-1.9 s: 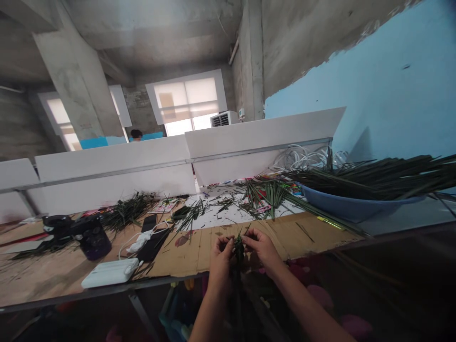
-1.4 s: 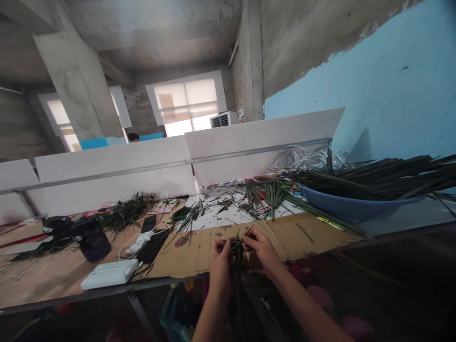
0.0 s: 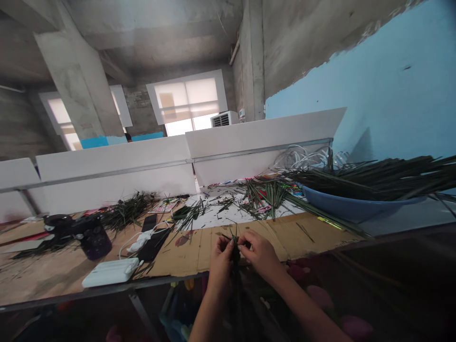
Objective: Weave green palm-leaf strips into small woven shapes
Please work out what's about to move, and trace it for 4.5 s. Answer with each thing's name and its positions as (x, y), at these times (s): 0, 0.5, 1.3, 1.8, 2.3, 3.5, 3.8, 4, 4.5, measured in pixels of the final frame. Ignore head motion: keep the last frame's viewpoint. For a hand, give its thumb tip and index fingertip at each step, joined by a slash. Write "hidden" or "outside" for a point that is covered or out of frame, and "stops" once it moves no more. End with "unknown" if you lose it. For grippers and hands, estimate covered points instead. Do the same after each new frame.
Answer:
woven palm-leaf shape with long strips: (236, 250) (236, 249) (236, 249) (239, 249) (234, 243) (242, 241) (241, 244) (240, 244) (241, 248)
left hand: (235, 239)/(231, 243) (237, 240)/(232, 245) (238, 245)/(231, 243) (241, 244)/(234, 244) (225, 233)/(230, 232) (240, 238)/(237, 235) (245, 242)/(241, 242) (240, 241)/(238, 243) (239, 242)/(239, 243)
right hand: (242, 247)/(242, 249) (244, 246)/(243, 249) (242, 246)/(242, 249) (240, 236)/(243, 240) (239, 248)/(239, 242) (243, 246)/(245, 238) (237, 248)/(243, 241) (239, 249)/(244, 241) (248, 239)/(249, 246)

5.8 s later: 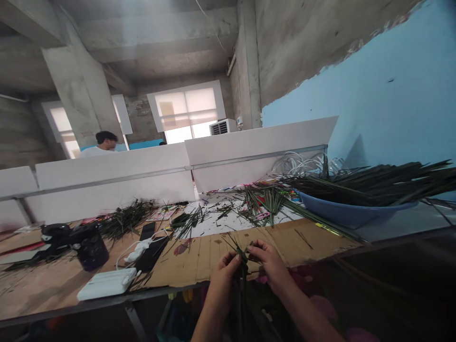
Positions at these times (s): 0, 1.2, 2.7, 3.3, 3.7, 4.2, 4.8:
woven palm-leaf shape with long strips: (242, 259) (237, 259) (237, 253) (238, 256) (237, 255) (232, 247) (216, 218)
left hand: (242, 255)/(241, 256) (239, 251)/(236, 253) (236, 250)/(233, 250) (236, 251)/(234, 250) (235, 250)/(233, 249) (232, 244)/(231, 246) (218, 218)/(215, 220)
right hand: (246, 245)/(250, 253) (245, 239)/(243, 240) (233, 261)/(239, 254) (240, 240)/(244, 246) (241, 240)/(246, 246) (235, 237)/(239, 241) (252, 228)/(251, 228)

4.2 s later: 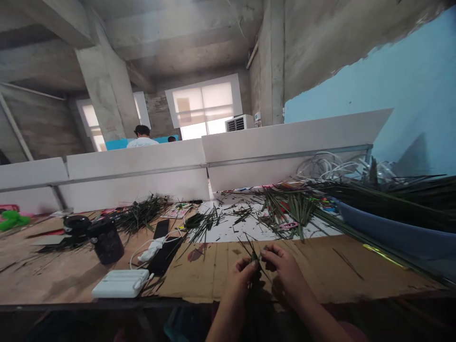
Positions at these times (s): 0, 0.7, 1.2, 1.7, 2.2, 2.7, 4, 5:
woven palm-leaf shape with long strips: (255, 263) (234, 224) (231, 222) (230, 224) (232, 224) (233, 223) (239, 226) (242, 236)
pink thread snips: (288, 227) (288, 227) (288, 227) (293, 217) (256, 226) (256, 227) (248, 226) (252, 230)
left hand: (257, 262)/(253, 261) (238, 224)/(233, 226) (232, 220)/(229, 221) (230, 221)/(228, 225) (234, 224)/(232, 229) (236, 222)/(234, 226) (239, 225)/(241, 229) (241, 240)/(240, 238)
right hand: (260, 251)/(264, 257) (278, 241)/(276, 241) (300, 229)/(286, 224) (290, 217)/(285, 215) (253, 216)/(251, 225) (252, 216)/(252, 226) (247, 213)/(244, 226) (249, 222)/(251, 228)

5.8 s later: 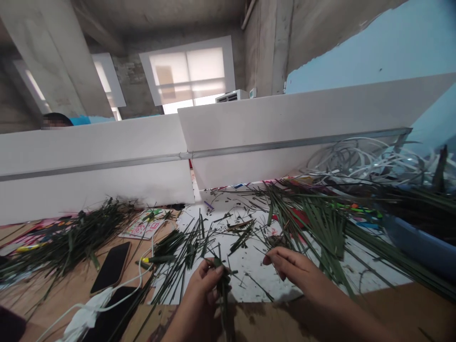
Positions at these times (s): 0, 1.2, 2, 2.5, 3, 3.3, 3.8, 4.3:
woven palm-leaf shape with long strips: (222, 274) (225, 273) (241, 279) (242, 287) (233, 274) (236, 278) stops
pink thread snips: (269, 258) (264, 269) (263, 278) (263, 284) (259, 271) (262, 271) (265, 272) (256, 309)
left hand: (225, 267)/(219, 267) (227, 264)/(223, 263) (234, 269)/(235, 274) (240, 275)/(236, 275) (230, 268)/(227, 270) (233, 273)/(232, 274) (233, 272)/(231, 274) (237, 274)/(232, 278)
right hand: (269, 252)/(265, 266) (262, 263)/(259, 278) (255, 302)/(253, 281) (251, 301)/(254, 284) (259, 269)/(257, 280) (259, 268)/(258, 282) (261, 266)/(265, 283) (255, 309)/(261, 322)

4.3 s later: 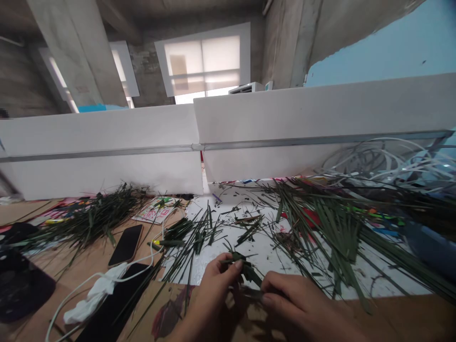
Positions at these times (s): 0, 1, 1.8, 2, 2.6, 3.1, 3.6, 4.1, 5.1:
pink thread snips: (264, 295) (271, 272) (292, 260) (298, 258) stops
left hand: (245, 262)/(239, 265) (242, 261)/(237, 261) (257, 282)/(250, 270) (259, 286)/(248, 278) (255, 274)/(245, 268) (248, 272)/(252, 272) (243, 272)/(249, 284) (249, 269)/(248, 260) (256, 276)/(249, 269)
right hand: (262, 296)/(267, 308) (272, 267)/(278, 285) (260, 267)/(254, 260) (254, 276)/(252, 269) (252, 281)/(263, 277) (259, 286)/(262, 276) (258, 287)/(260, 278) (257, 279)/(260, 271) (257, 273)/(261, 283)

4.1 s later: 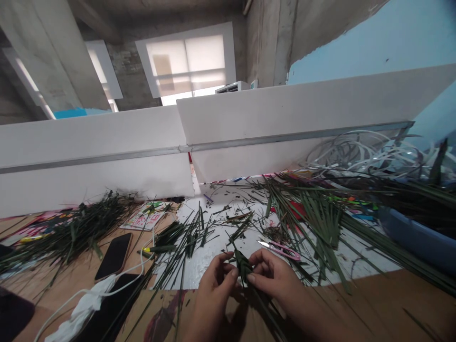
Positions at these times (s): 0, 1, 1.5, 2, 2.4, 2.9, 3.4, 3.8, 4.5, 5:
woven palm-leaf shape with long strips: (243, 265) (239, 267) (240, 264) (240, 270) (239, 274) (240, 271) (239, 276) (240, 275) (244, 284) (243, 293)
left hand: (238, 268)/(238, 259) (245, 274)/(239, 267) (230, 259)/(229, 252) (238, 273)/(230, 255) (233, 269)/(225, 259) (240, 271)/(236, 264) (236, 272)/(234, 263) (239, 271)/(236, 257) (250, 285)/(247, 279) (224, 284)/(223, 258)
right hand: (246, 276)/(250, 268) (246, 271)/(250, 280) (246, 266)/(251, 277) (246, 269)/(246, 273) (252, 288)/(250, 272) (254, 288)/(249, 276) (251, 289)/(250, 283) (247, 288)/(250, 282) (240, 259)/(246, 269) (244, 265)/(243, 263)

